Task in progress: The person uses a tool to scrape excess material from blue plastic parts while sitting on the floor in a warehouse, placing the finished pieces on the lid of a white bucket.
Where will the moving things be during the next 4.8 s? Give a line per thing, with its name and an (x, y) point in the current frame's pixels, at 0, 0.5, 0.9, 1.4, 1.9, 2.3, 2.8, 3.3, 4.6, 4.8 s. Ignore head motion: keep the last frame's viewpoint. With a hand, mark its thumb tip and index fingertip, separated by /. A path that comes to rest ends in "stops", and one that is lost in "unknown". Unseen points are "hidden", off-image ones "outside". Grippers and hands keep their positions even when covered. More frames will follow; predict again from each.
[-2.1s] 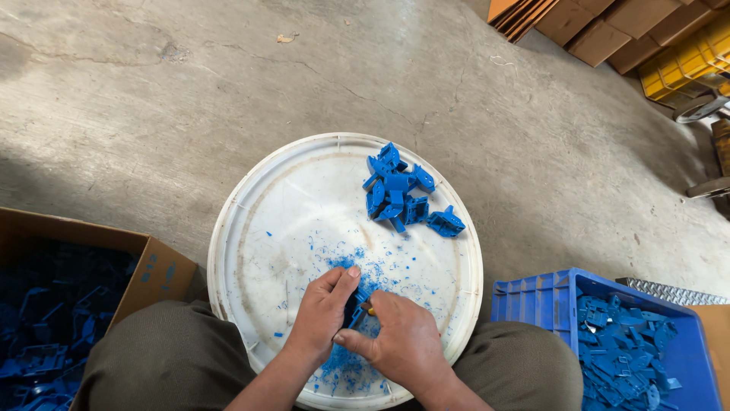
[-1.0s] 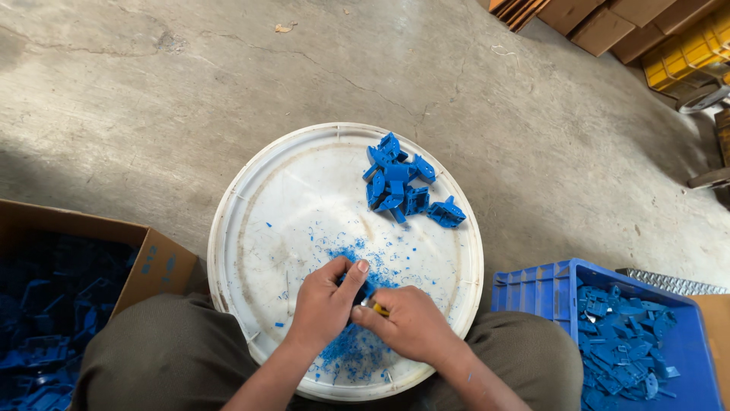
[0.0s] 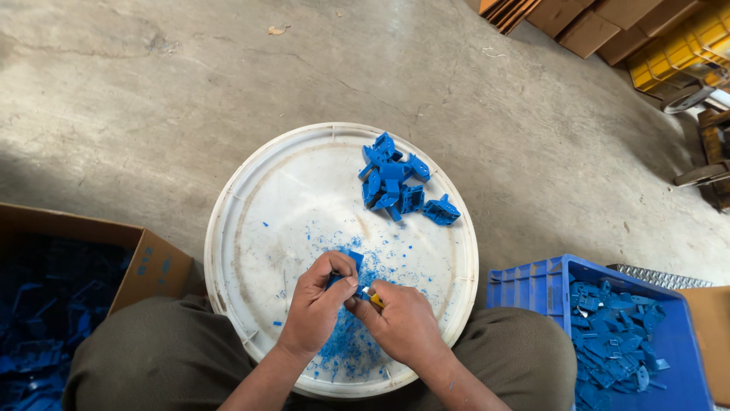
blue plastic part: (349, 274) (341, 290) (340, 292) (341, 296) (342, 296) (342, 298) (342, 296) (346, 295) stops
yellow-handled scraping knife: (375, 298) (363, 305) (356, 305) (357, 307) (357, 307) (360, 308) (375, 289) (372, 292) (365, 304) (362, 308)
left hand: (350, 285)/(346, 284) (343, 259)/(343, 274) (334, 252)/(333, 279) (338, 254)/(333, 282) (341, 255)/(333, 283) (342, 256)/(337, 284) (336, 251)/(343, 273) (346, 256)/(347, 279) stops
right hand: (346, 302)/(379, 315) (359, 310)/(367, 317) (354, 307)/(353, 301) (352, 309)/(353, 301) (353, 310)/(353, 303) (350, 314)/(354, 296) (371, 292)/(365, 277) (336, 328)/(366, 293) (335, 330)/(366, 309) (333, 328)/(367, 315)

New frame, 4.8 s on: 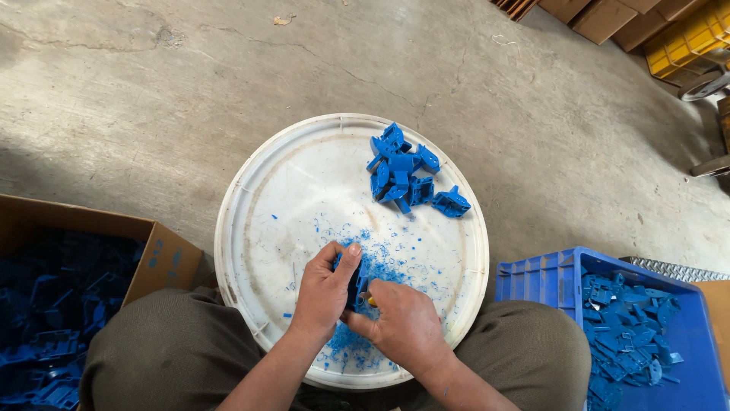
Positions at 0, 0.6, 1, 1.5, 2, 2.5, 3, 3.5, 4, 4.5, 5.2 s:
yellow-handled scraping knife: (372, 300) (373, 301) (373, 306) (380, 288) (372, 307) (368, 270) (388, 312) (373, 294) (370, 298) (378, 296) (383, 300)
left hand: (356, 247)/(356, 271) (353, 245)/(354, 268) (347, 243)/(350, 264) (325, 240)/(339, 254) (326, 240)/(339, 257) (340, 244)/(344, 264) (341, 239)/(343, 260) (344, 240)/(345, 262) (349, 242)/(348, 263) (351, 245)/(349, 266) (339, 245)/(351, 268)
right hand: (343, 319)/(377, 308) (341, 320)/(376, 308) (341, 317)/(380, 315) (349, 295)/(382, 307) (356, 303)/(376, 316) (365, 266)/(371, 272) (366, 302)/(372, 305) (346, 310)/(369, 291) (343, 314)/(369, 298) (348, 321)/(377, 306) (355, 317)/(388, 306)

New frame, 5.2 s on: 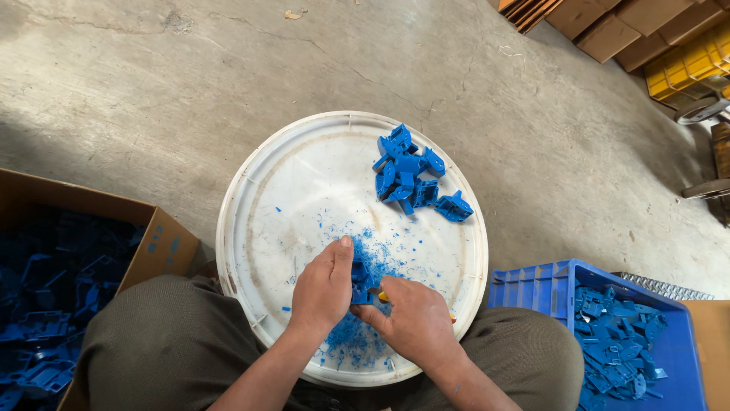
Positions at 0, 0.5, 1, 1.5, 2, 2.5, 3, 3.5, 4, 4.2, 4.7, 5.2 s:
yellow-handled scraping knife: (383, 297) (380, 307) (387, 281) (390, 279) (387, 273) (381, 281) (374, 302) (383, 286) (386, 270) (386, 273) (388, 272) (384, 280)
left hand: (344, 239)/(352, 264) (347, 243)/(352, 266) (356, 243)/(357, 244) (358, 246)/(359, 246) (359, 250)/(358, 251) (363, 254)/(359, 255) (361, 255)/(358, 254) (348, 245)/(347, 244) (345, 244)/(360, 259) (347, 245)/(362, 260) (350, 246)/(362, 266) (351, 247)/(360, 270)
right hand: (354, 312)/(387, 303) (356, 312)/(383, 317) (364, 285)/(371, 287) (366, 288)/(375, 278) (347, 324)/(380, 282) (344, 323)/(386, 297) (344, 316)/(385, 315) (358, 293)/(376, 297) (359, 285)/(386, 283) (357, 286)/(391, 289) stops

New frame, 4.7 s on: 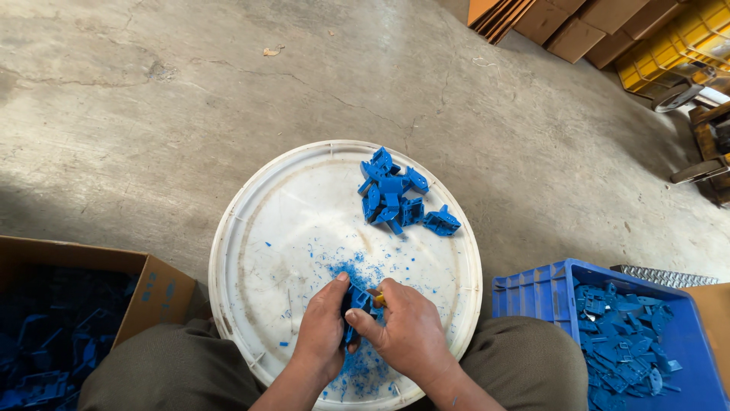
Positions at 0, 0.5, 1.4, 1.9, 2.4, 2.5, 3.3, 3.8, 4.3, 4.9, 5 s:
blue plastic part: (356, 304) (356, 306) (358, 302) (358, 302) (348, 294) (350, 293) (350, 289) (347, 310) stops
yellow-handled scraping knife: (380, 299) (377, 307) (379, 304) (375, 319) (381, 301) (380, 301) (375, 314) (372, 299) (372, 303) stops
left hand: (341, 276)/(354, 295) (341, 277)/(353, 299) (341, 274)/(351, 299) (344, 274)/(350, 301) (339, 280)/(340, 284) (341, 284)/(341, 284) (348, 283)/(346, 284) (339, 269)/(345, 292) (347, 271)/(349, 295) stops
right hand: (346, 317)/(382, 311) (348, 320)/(382, 316) (348, 327)/(383, 314) (351, 323)/(382, 327) (351, 317)/(380, 311) (349, 317)/(381, 312) (350, 314)/(378, 326) (339, 351)/(370, 302) (338, 357)/(372, 307) (340, 349)/(375, 314) (340, 347)/(375, 317)

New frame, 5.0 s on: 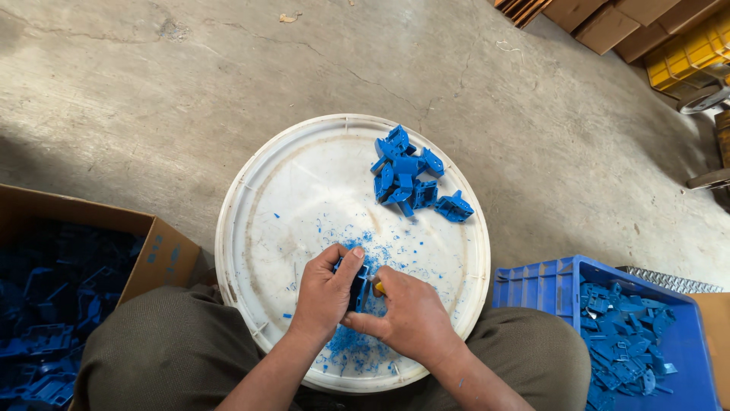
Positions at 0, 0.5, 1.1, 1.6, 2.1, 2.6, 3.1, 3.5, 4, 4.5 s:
blue plastic part: (358, 288) (358, 284) (356, 284) (357, 283) (354, 288) (353, 287) (348, 272) (348, 269) (349, 268) (355, 284)
yellow-handled scraping knife: (379, 287) (378, 288) (376, 290) (373, 296) (373, 296) (370, 305) (378, 285) (377, 288) (375, 295) (387, 271)
left hand: (358, 250)/(357, 275) (357, 248)/(356, 272) (355, 247)/(354, 269) (355, 247)/(354, 268) (354, 247)/(354, 270) (352, 247)/(352, 267) (325, 242)/(331, 243) (326, 244)/(332, 242) (324, 244)/(331, 245) (341, 244)/(349, 257)
right hand: (345, 322)/(381, 295) (345, 318)/(381, 296) (342, 317)/(376, 297) (340, 317)/(377, 303) (340, 330)/(375, 299) (338, 325)/(373, 310) (347, 300)/(379, 301) (349, 292)/(379, 303) (350, 290)/(377, 305) (384, 267)/(383, 277)

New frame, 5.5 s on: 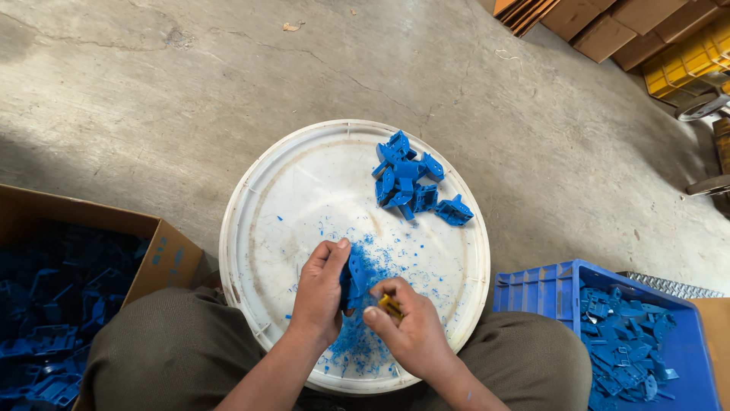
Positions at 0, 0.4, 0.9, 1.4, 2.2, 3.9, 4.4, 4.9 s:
blue plastic part: (354, 281) (355, 280) (356, 280) (357, 282) (356, 287) hidden hidden (339, 208)
yellow-handled scraping knife: (390, 305) (380, 291) (379, 292) (380, 292) (379, 294) hidden hidden hidden
left hand: (344, 242)/(346, 261) (349, 247)/(345, 258) (350, 245)/(347, 259) (353, 246)/(349, 260) (359, 250)/(351, 269) unknown
right hand: (366, 310)/(376, 302) (349, 309)/(373, 290) (350, 308)/(375, 293) (352, 308)/(377, 293) (350, 321)/(374, 293) unknown

